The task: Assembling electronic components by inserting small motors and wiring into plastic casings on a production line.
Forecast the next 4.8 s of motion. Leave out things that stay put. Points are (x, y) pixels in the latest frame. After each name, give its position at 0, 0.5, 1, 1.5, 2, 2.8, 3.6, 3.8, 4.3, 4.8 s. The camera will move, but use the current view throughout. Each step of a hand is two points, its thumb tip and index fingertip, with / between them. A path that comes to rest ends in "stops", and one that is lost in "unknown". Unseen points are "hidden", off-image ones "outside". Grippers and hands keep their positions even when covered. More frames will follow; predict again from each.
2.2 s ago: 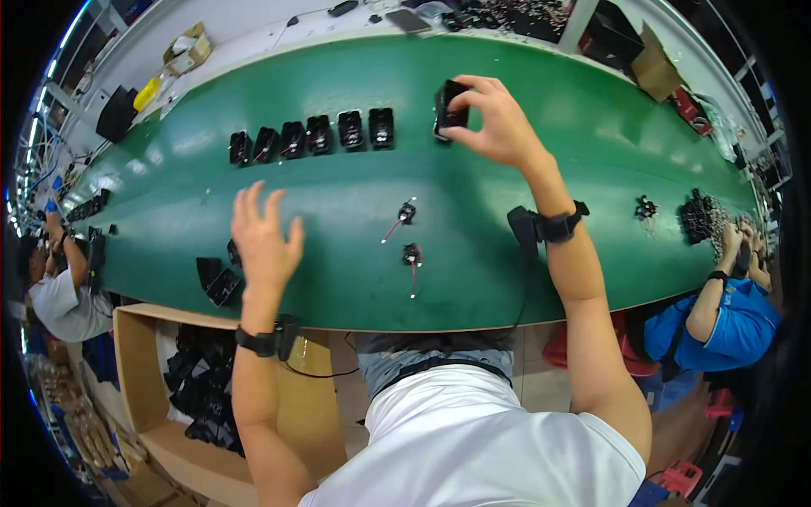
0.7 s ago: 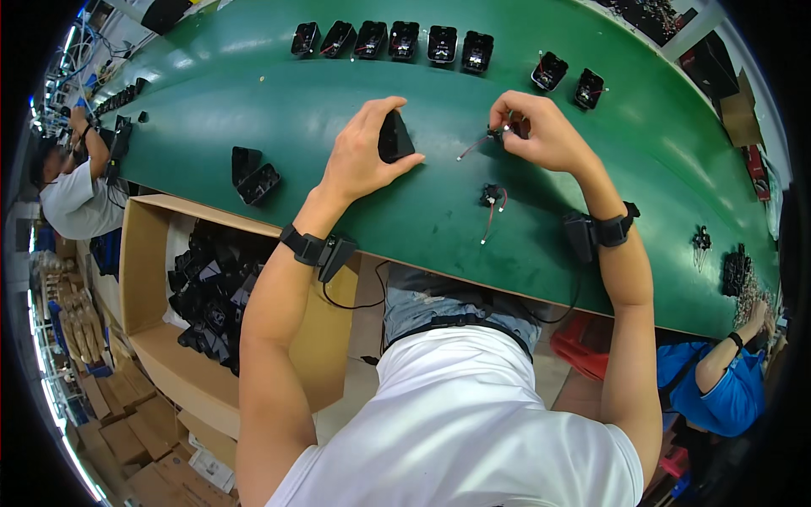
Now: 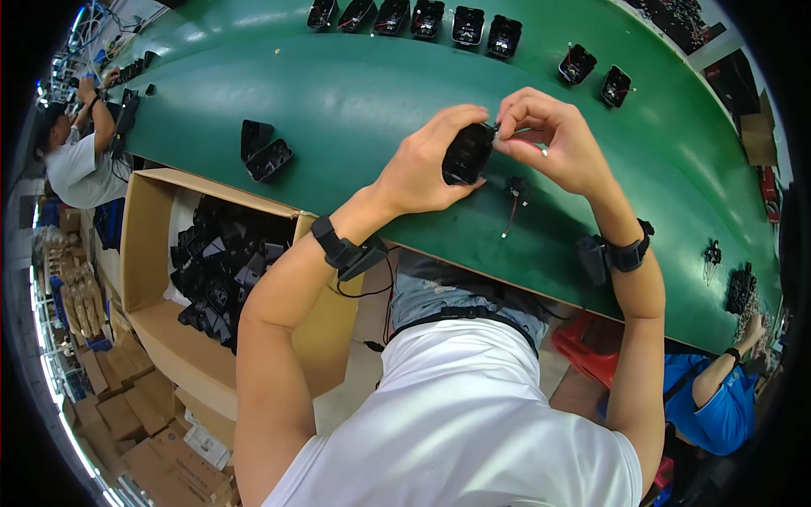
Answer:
black plastic casing: (466, 153) (464, 150) (456, 155) (462, 170) (443, 178) (484, 135) (646, 126) (646, 120) (628, 95) (639, 111)
black plastic casing: (255, 137) (255, 137) (255, 137) (255, 137) (255, 137) hidden (302, 109) (351, 102) (363, 117) (449, 84)
small motor with red wire: (495, 131) (486, 131) (472, 164) hidden hidden hidden hidden hidden hidden hidden
left hand: (479, 178)/(486, 114) (468, 174)/(478, 110) (442, 178)/(471, 126) (436, 181)/(488, 144) (405, 180)/(445, 130) (351, 98)/(346, 67) (317, 112)/(304, 79) (347, 105)/(353, 73) (359, 119)/(368, 94) (437, 87)/(445, 72)
right hand: (505, 144)/(505, 131) (502, 141)/(499, 127) (497, 170)/(492, 161) (492, 190)/(485, 180) (432, 198)/(430, 188) (448, 173)/(452, 134) (619, 124)/(632, 115) (621, 123)/(633, 114) (609, 104)/(607, 87) (617, 109)/(636, 87)

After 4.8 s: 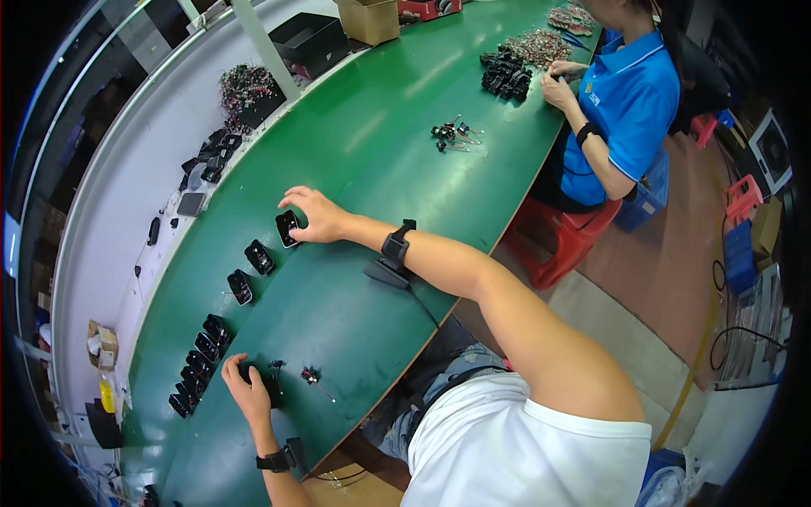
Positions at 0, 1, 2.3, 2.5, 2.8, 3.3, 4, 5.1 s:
black plastic casing: (246, 371) (231, 370) (305, 338) (303, 341) (308, 333) (296, 331) (297, 327) (299, 322)
small motor with red wire: (309, 375) (295, 345) (303, 304) (300, 301) (298, 303) (294, 300) (297, 307) (287, 291)
left hand: (251, 371)/(243, 360) (238, 363)/(221, 351) (323, 339)/(297, 315) (324, 339)/(292, 315) (321, 342)/(293, 318) (301, 343)/(281, 314) (303, 341)/(285, 312) (314, 342)/(287, 306)
right hand: (293, 238)/(279, 211) (300, 356)/(286, 353) (304, 311)/(287, 305) (298, 310)/(283, 303) (292, 311)/(281, 305) (283, 313)/(278, 298) (287, 306)/(291, 304) (290, 289)/(283, 277)

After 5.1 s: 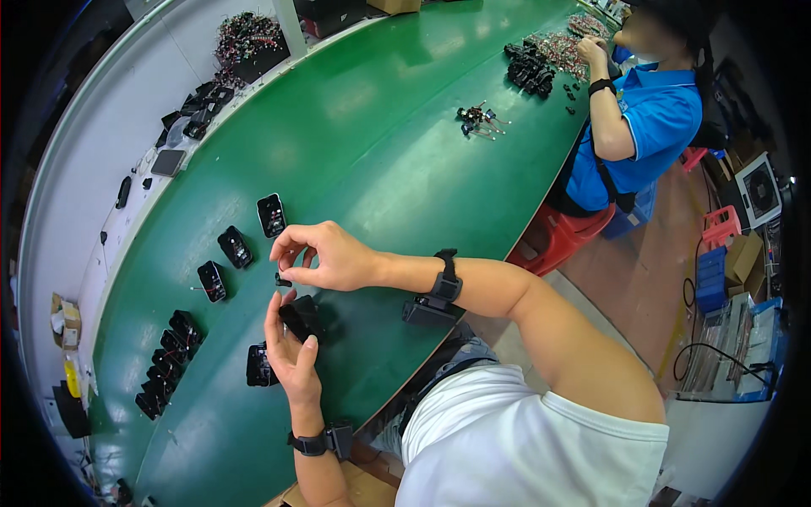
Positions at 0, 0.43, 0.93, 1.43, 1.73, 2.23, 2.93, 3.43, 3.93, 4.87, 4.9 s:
black plastic casing: (300, 318) (304, 324) (295, 327) (277, 321) (274, 319) (283, 326) (282, 324) (284, 315) (295, 174) (271, 202) (271, 202)
black plastic casing: (260, 365) (260, 365) (260, 365) (260, 365) (260, 365) (260, 365) (260, 365) (260, 365) (275, 349) (304, 319) (307, 319)
small motor with red wire: (283, 278) (288, 296) (288, 294) (294, 301) (297, 312) (311, 315) hidden hidden hidden hidden hidden
left hand: (314, 340)/(279, 294) (316, 342)/(286, 302) (318, 334)/(279, 304) (320, 325)/(256, 292) (317, 324)/(253, 295) (329, 328)/(267, 290) (325, 324)/(277, 299) (312, 310)/(273, 289) (285, 322)/(243, 304) (328, 311)/(307, 297) (331, 312)/(310, 296)
right hand: (287, 275)/(279, 261) (291, 292)/(281, 280) (293, 293)/(287, 284) (301, 298)/(295, 292) (307, 308)/(297, 303) (314, 315)/(305, 308) (313, 304)/(298, 302) (319, 278)/(302, 265) (305, 176)/(309, 160) (325, 287)/(315, 283) (325, 286)/(314, 284)

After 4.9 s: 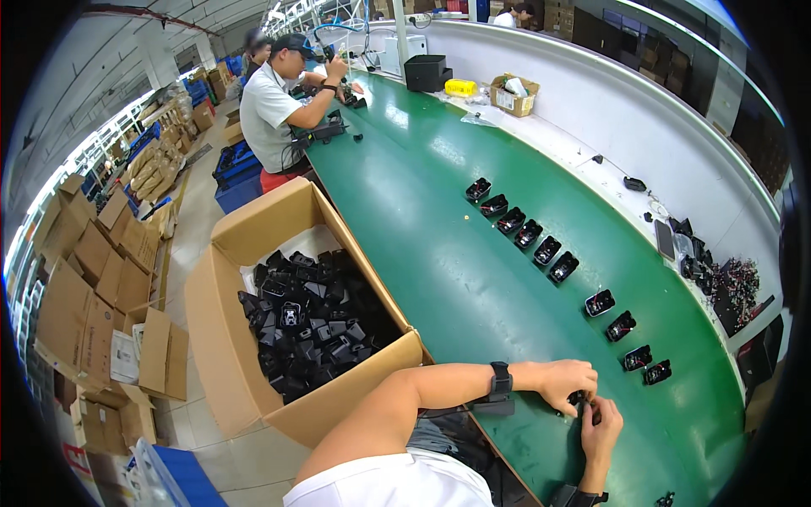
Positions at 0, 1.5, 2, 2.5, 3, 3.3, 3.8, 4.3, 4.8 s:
black plastic casing: (577, 397) (557, 381) (565, 383) (583, 386) (591, 387) (590, 393) stops
left hand: (570, 412)/(587, 397) (546, 398)/(579, 376) (552, 397)/(586, 377) (571, 405)/(605, 369) (574, 410)/(611, 365) (572, 418)/(611, 371) stops
right hand: (590, 409)/(593, 401) (593, 390)/(594, 386) (613, 386)/(603, 379) (596, 405)/(599, 400) (593, 406)/(594, 402) (591, 406)/(592, 403) (586, 406)/(588, 404) (587, 417)/(592, 406) (584, 419)/(590, 409)

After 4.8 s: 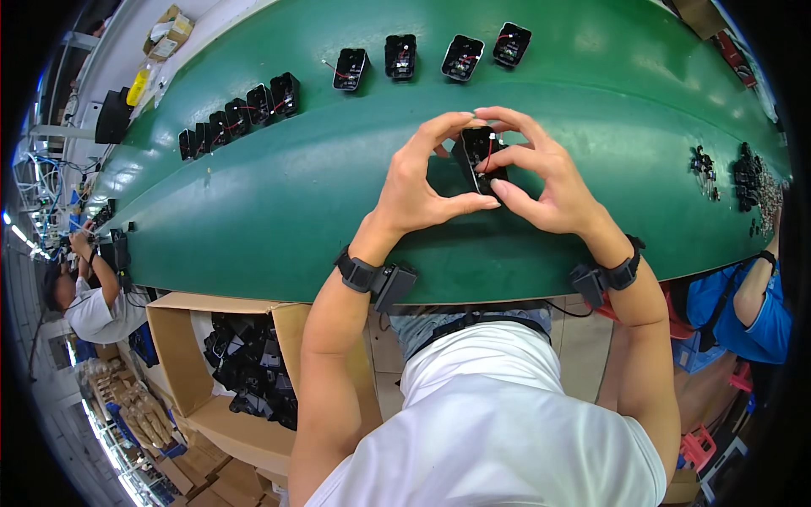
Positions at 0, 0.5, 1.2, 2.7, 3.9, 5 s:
black plastic casing: (480, 160) (471, 164) (503, 147) (551, 64) (528, 63) (528, 63)
left hand: (492, 201)/(468, 114) (488, 187)/(470, 133) (511, 168)/(506, 125) (476, 157)/(477, 137) (451, 147)/(451, 132) (436, 149)/(436, 137)
right hand: (502, 188)/(495, 172) (499, 184)/(496, 174) (553, 139)/(538, 121) (574, 96)/(566, 56) (600, 97)/(607, 85) (585, 98)/(590, 98)

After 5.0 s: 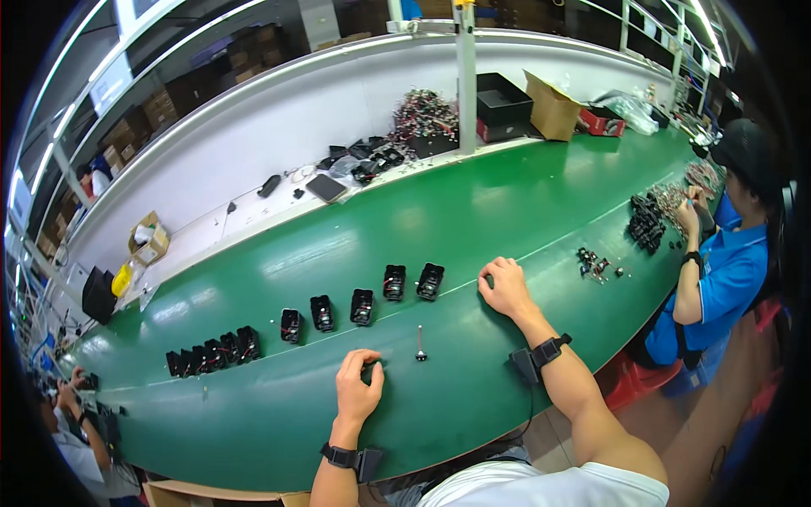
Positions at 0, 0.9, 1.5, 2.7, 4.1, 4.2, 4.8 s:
bunch of small wired motors: (592, 264) (592, 264) (543, 248) (500, 284) (431, 372) (441, 366) (439, 369)
left hand: (379, 365)/(376, 357) (369, 365)/(368, 360) (370, 362)/(371, 357) (384, 363)/(382, 359) (268, 436)/(265, 425) (211, 470)/(203, 463) outside
right hand: (482, 279)/(485, 276) (480, 281)/(482, 279) (538, 249)/(544, 240) (484, 285)/(486, 281) (434, 363)/(419, 353) (439, 359)/(426, 351) (439, 362)/(428, 354)

